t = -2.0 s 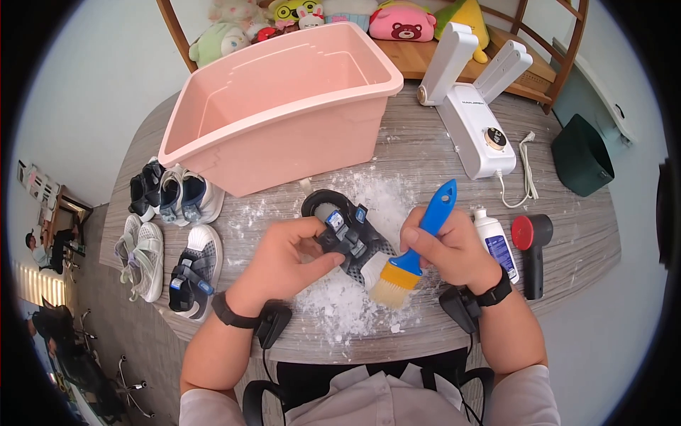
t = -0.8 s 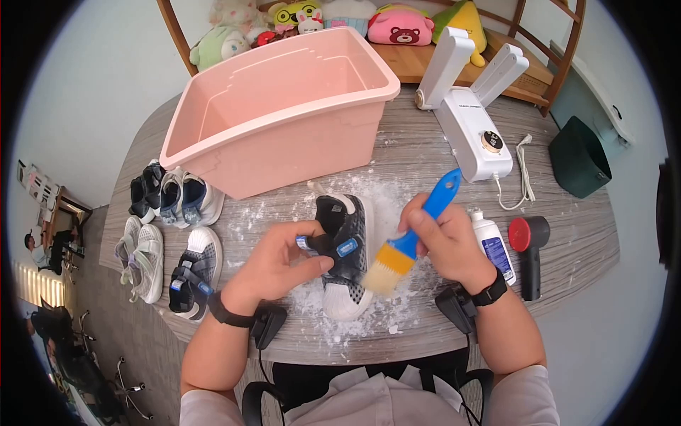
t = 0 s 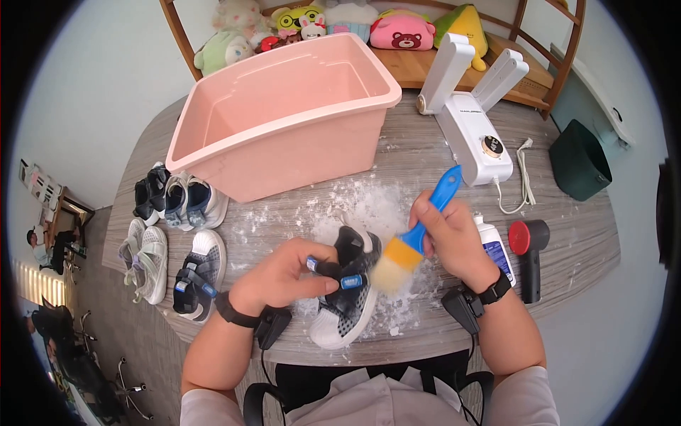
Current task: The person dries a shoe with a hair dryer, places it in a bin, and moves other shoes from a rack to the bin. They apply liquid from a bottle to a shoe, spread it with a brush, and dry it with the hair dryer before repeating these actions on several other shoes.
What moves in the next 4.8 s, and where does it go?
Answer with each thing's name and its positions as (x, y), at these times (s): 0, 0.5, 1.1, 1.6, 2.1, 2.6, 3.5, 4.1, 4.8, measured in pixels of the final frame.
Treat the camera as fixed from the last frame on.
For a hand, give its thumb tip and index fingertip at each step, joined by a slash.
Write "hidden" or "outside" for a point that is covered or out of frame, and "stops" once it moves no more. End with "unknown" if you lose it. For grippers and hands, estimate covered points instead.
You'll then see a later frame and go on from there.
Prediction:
dark child's sneaker with white toe and blue tabs: (347, 288) (353, 292) (342, 293) (339, 294) (339, 291) (337, 291) (339, 290) (339, 295) (341, 274)
blue-handled paintbrush: (415, 232) (425, 224) (416, 240) (423, 229) (420, 243) (421, 226) (433, 215) (431, 228) (424, 223)
left hand: (336, 289)/(327, 283) (338, 295)/(346, 279) (342, 300)/(350, 280) (340, 298)/(344, 282) (332, 288)/(335, 277) (339, 285)/(342, 273) (347, 297)/(353, 270) (346, 303)/(357, 286) (334, 295)/(348, 298)
right hand: (421, 195)/(413, 222) (425, 193)/(420, 222) (411, 209)/(410, 234) (419, 201)/(417, 222) (412, 214)/(412, 234) (416, 200)/(412, 226) (436, 186)/(426, 213) (433, 187)/(427, 217) (419, 196)/(419, 225)

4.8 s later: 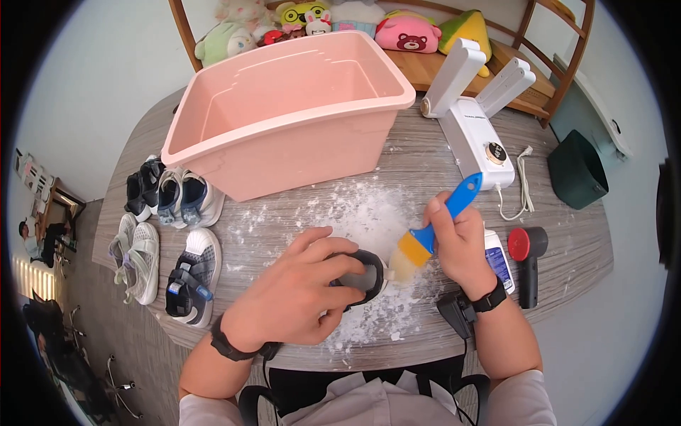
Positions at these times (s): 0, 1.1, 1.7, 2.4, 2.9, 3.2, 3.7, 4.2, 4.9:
dark child's sneaker with white toe and blue tabs: (346, 279) (346, 280) (350, 260) (360, 248) (355, 244) (357, 244) (358, 248) (365, 251) (365, 252)
blue-handled paintbrush: (432, 229) (429, 228) (426, 229) (436, 225) (441, 217) (425, 232) (433, 223) (447, 211) (446, 229)
left hand: (339, 301)/(354, 304) (344, 307)/(349, 307) (342, 317)/(347, 301) (341, 309)/(350, 296) (342, 295)/(345, 286) (344, 293)/(344, 285) (335, 292)/(336, 288) (329, 294)/(336, 289) (328, 295)/(331, 289)
right hand: (428, 201)/(426, 230) (431, 196)/(427, 222) (425, 200)/(420, 223) (434, 197)/(429, 220) (442, 188)/(435, 213) (425, 201)/(420, 229) (431, 195)/(426, 221) (459, 182)/(445, 202) (448, 196)/(440, 221)

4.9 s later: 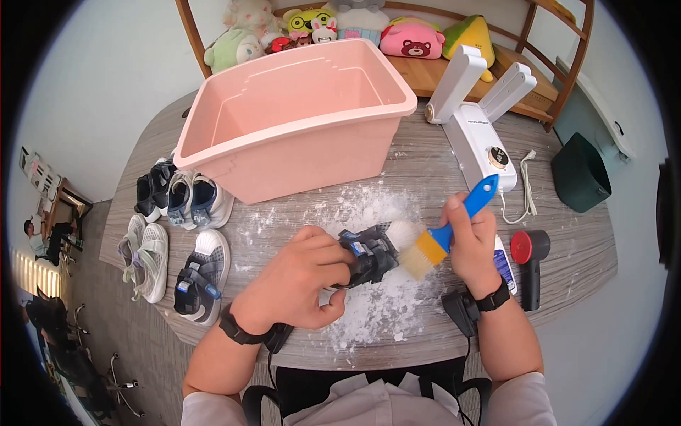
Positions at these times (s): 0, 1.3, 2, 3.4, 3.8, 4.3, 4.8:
dark child's sneaker with white toe and blue tabs: (369, 253) (372, 254) (363, 256) (373, 258) (377, 262) (381, 268) (383, 269)
blue-handled paintbrush: (447, 231) (433, 211) (451, 309) stops
white bottle with blue label: (504, 264) (504, 264) (489, 269) (494, 255) (454, 257) (467, 246) (469, 245)
left hand: (333, 294)/(336, 288) (335, 294)/(338, 285) (330, 291)/(332, 286) (340, 277)/(340, 268) (348, 289)/(361, 272) (350, 302)/(366, 284) (352, 303)/(372, 287)
right hand: (450, 200)/(442, 224) (431, 200)/(422, 208) (488, 290)/(487, 255) (477, 253)/(482, 222) (431, 261)/(436, 235) (460, 249)/(452, 228) (445, 252)/(444, 237)

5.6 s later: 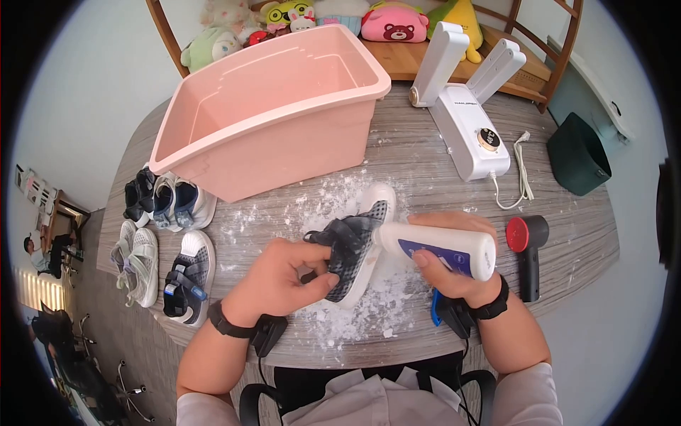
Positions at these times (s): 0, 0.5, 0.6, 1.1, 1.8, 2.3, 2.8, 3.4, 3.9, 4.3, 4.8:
dark child's sneaker with white toe and blue tabs: (353, 245) (358, 252) (359, 253) (364, 255) (366, 247) (368, 250) (365, 247) (348, 231) (344, 232) (350, 242) (350, 242)
white bottle with blue label: (436, 248) (441, 256) (437, 269) (464, 224) (424, 298) (421, 299) (421, 312) (422, 313) (444, 287) (443, 235) (452, 255)
left hand: (332, 283)/(334, 266) (334, 283)/(340, 270) (333, 283)/(338, 269) (337, 299)/(340, 279) (345, 306)/(338, 292) (336, 312)/(342, 290) (340, 312)/(345, 290) (351, 293)/(355, 264) (342, 287)/(342, 247) (329, 290)/(333, 256) (341, 290)/(348, 264)
right hand: (407, 257)/(410, 230) (413, 261)/(414, 233) (408, 281)/(404, 254) (439, 226)/(441, 205) (391, 311)/(387, 275) (392, 310)/(387, 276) (394, 323)/(387, 292) (394, 329)/(398, 286) (411, 297)/(412, 262) (421, 236)/(420, 212) (439, 268)/(422, 242)

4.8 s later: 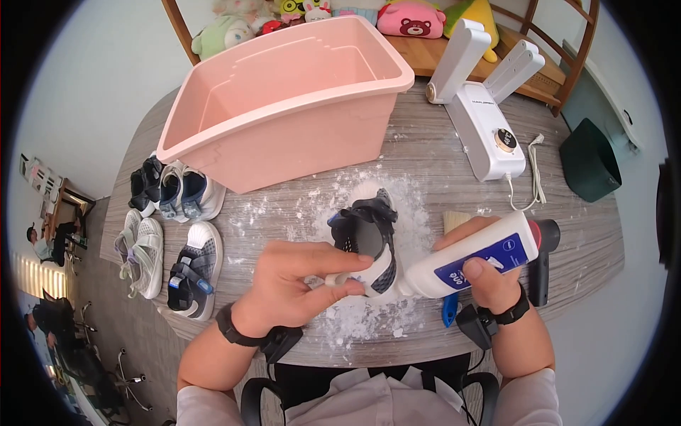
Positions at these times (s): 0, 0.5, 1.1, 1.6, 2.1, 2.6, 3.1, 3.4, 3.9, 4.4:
dark child's sneaker with white toe and blue tabs: (367, 240) (365, 230) (364, 229) (362, 228) (345, 245) (345, 256) (350, 250) (346, 241) (341, 247) (351, 274)
white bottle with blue label: (471, 257) (466, 276) (461, 261) (460, 260) (461, 273) (453, 292) (466, 266) (443, 256) (438, 247) (449, 280)
left hand: (355, 288)/(365, 263) (348, 276)/(360, 242) (363, 287)/(377, 275) (345, 285)/(349, 270) (365, 291)/(347, 280) (356, 286)/(353, 269) (347, 257)/(345, 242) (351, 264)/(358, 247) (351, 279)/(351, 262) (351, 253)/(349, 262)
right hand: (458, 270)/(441, 243) (433, 292)/(437, 245) (433, 266)/(433, 249) (433, 269)/(433, 248) (439, 284)/(435, 249) (422, 307)/(426, 264) (438, 272)/(440, 230) (410, 260)/(416, 237) (407, 252)/(414, 224) (419, 281)/(422, 255)

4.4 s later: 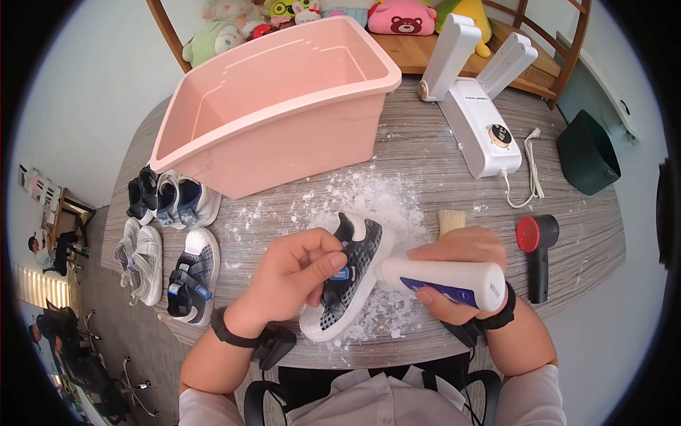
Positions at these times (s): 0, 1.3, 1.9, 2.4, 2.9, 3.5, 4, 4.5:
dark child's sneaker with white toe and blue tabs: (345, 277) (342, 289) (345, 291) (351, 269) (351, 268) (356, 273) (351, 275) (350, 266)
white bottle with blue label: (443, 281) (429, 264) (419, 302) (424, 294) (423, 293) (434, 249) (440, 282) (449, 289)
left hand: (344, 256)/(342, 265) (339, 270)/(345, 256) (344, 300)/(359, 232) (341, 268)/(345, 218) (338, 268)/(348, 229) (337, 271)/(350, 235) (339, 267)/(349, 235) (337, 259)/(349, 232)
right hand: (412, 283)/(414, 256) (400, 277)/(401, 246) (394, 315)/(389, 276) (395, 305)/(394, 268) (394, 300)/(393, 269) (402, 260)/(406, 229) (414, 307)/(407, 279) (414, 301)/(413, 277)

